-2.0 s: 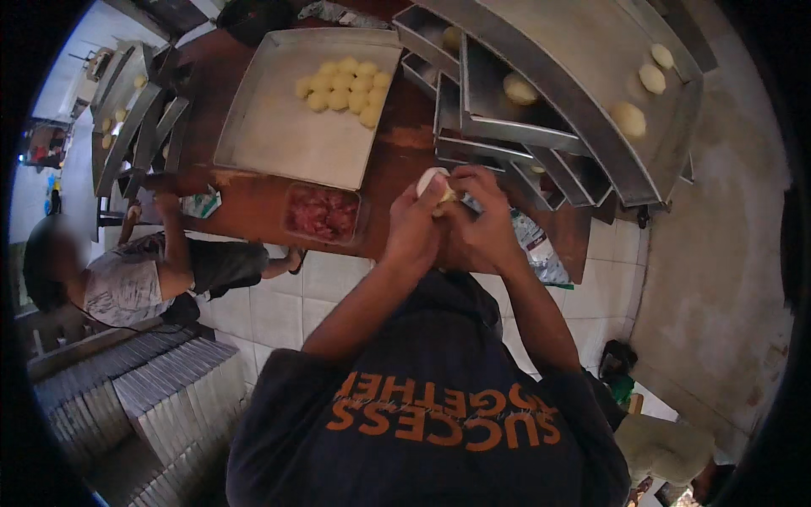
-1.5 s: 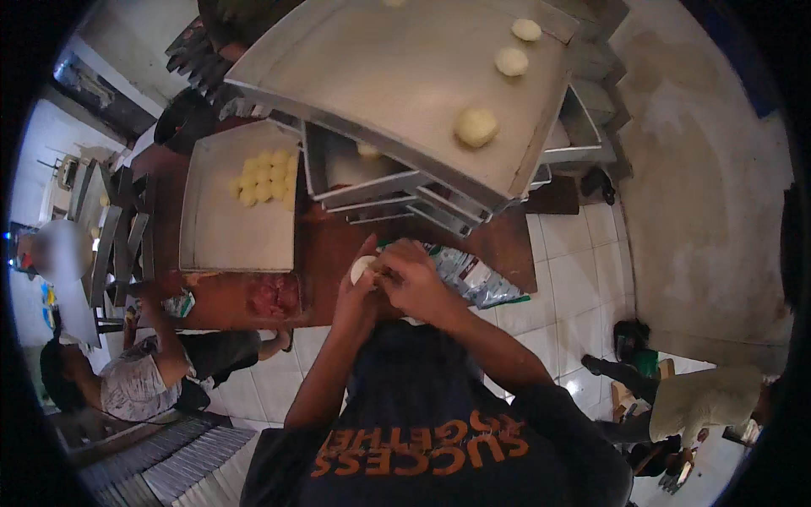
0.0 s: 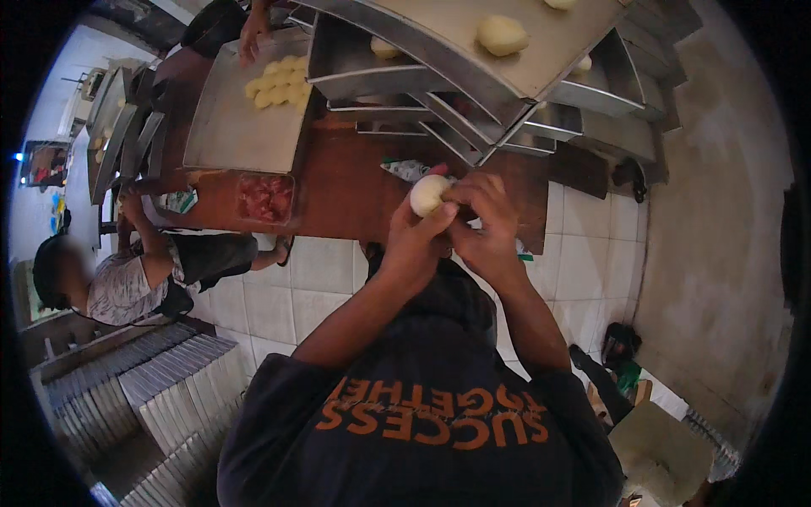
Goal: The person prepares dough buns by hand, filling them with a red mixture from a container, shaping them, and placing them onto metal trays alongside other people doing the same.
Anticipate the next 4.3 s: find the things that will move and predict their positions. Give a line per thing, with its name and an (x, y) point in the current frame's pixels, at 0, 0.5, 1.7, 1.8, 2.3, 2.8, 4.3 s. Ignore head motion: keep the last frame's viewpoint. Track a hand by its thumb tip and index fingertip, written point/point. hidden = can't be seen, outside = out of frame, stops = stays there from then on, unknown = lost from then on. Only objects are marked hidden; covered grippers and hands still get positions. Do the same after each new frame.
pale dough bun: (431, 195) (418, 193) (516, 239) (522, 251) (499, 239) outside outside
left hand: (440, 195)/(444, 181) (433, 201)/(440, 190) (502, 263)/(520, 245) (511, 270)/(526, 255) (446, 268)/(412, 217) (312, 261)/(305, 252) (204, 195)/(215, 180)
right hand: (443, 212)/(450, 196) (439, 219)/(443, 203) (544, 213)/(511, 203) (554, 220)/(513, 212) (519, 249)/(477, 214) outside (275, 212)/(274, 203)

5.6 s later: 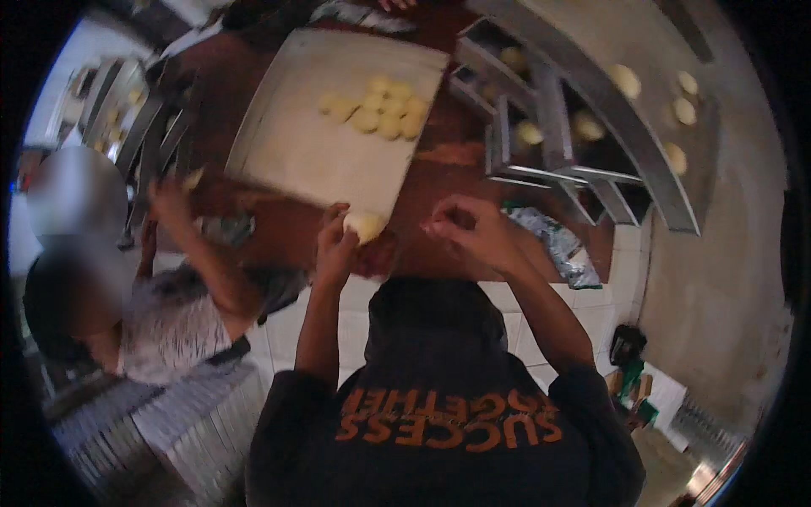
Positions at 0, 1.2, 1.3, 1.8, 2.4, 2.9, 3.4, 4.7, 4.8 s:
pale dough bun: (364, 226) (473, 261) (478, 263) (476, 234) (474, 237) (489, 225) (408, 254) (484, 231) (483, 228)
silver and green piping pouch: (558, 247) (547, 233) (531, 230) (540, 240) (543, 243) (564, 249) stops
small red slice: (438, 229) (684, 205) stops
left hand: (351, 227)/(355, 216) (457, 260)/(464, 249) (467, 263)/(472, 251) (469, 232)/(472, 225) (461, 243)/(469, 228) (461, 254)/(484, 220) (422, 254)/(413, 233) (481, 243)/(490, 226) (483, 235)/(492, 217)
right hand: (436, 230)/(433, 225) (550, 240)/(558, 218) (529, 229)/(538, 203) (534, 231)/(525, 209) (522, 229)/(519, 211) (505, 238)/(504, 217) (419, 271)/(420, 250) (499, 251)/(505, 247) (497, 249)/(506, 242)

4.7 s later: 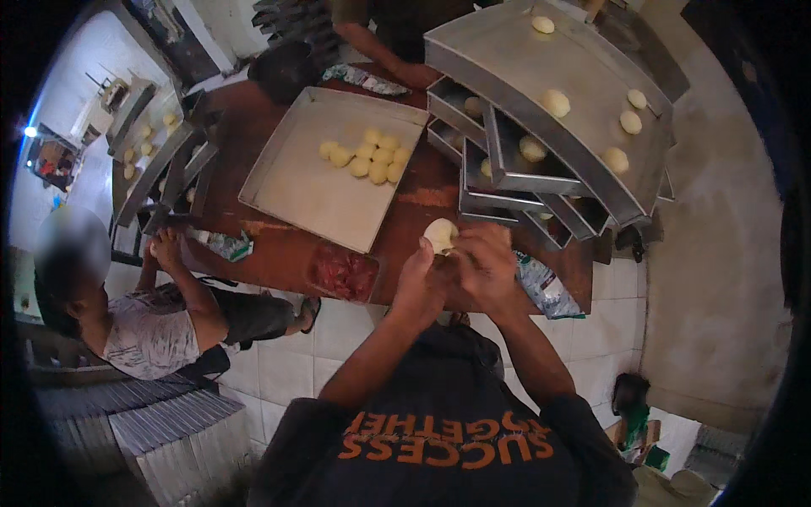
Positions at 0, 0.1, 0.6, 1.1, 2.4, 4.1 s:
pale dough bun: (440, 236) (436, 234) (460, 221) (457, 224) (481, 248) (578, 79)
left hand: (435, 244)/(448, 236) (437, 238)/(449, 229) (472, 224)/(476, 214) (474, 228)/(476, 213) (472, 254)/(484, 244) (342, 233)/(338, 226)
right hand: (454, 255)/(456, 247) (451, 251)/(456, 242) (479, 241)/(486, 226) (480, 244)/(490, 227) (509, 231)/(484, 225) (621, 81)/(610, 64)

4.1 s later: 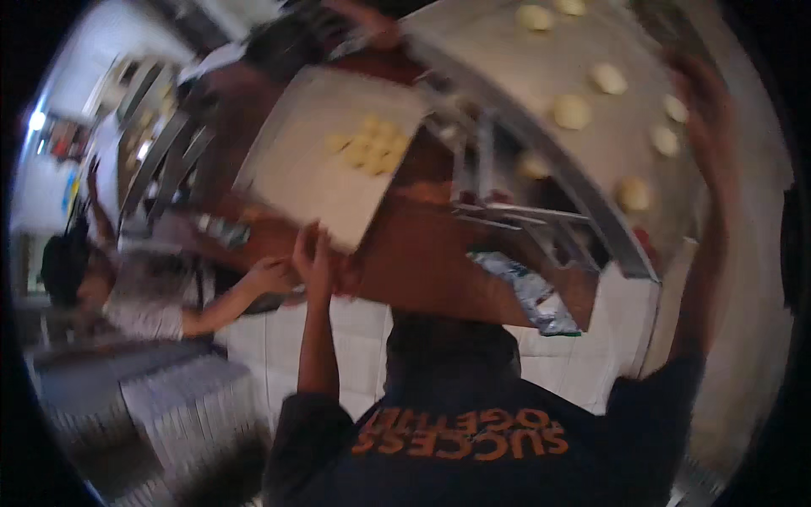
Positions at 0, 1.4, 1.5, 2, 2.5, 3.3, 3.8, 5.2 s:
pale dough bun: hidden (447, 284) (450, 281) (461, 262) (435, 262) (434, 259) (411, 270) (454, 272)
silver and green piping pouch: (530, 290) (534, 279) (523, 281) (527, 283) (528, 283) (549, 297) stops
left hand: (327, 236)/(324, 227) (448, 295)/(447, 285) (446, 288)/(443, 281) (454, 259)/(460, 255) (413, 267)/(430, 253) (408, 252)/(438, 238) (414, 274)/(412, 255) (468, 271)/(476, 257)
right hand: (663, 92)/(650, 66) (495, 272)/(503, 252) (496, 270)/(504, 253) (514, 274)/(510, 253) (511, 269)/(509, 247) (443, 274)/(440, 247) (424, 287)/(424, 273) (472, 285)/(478, 278)

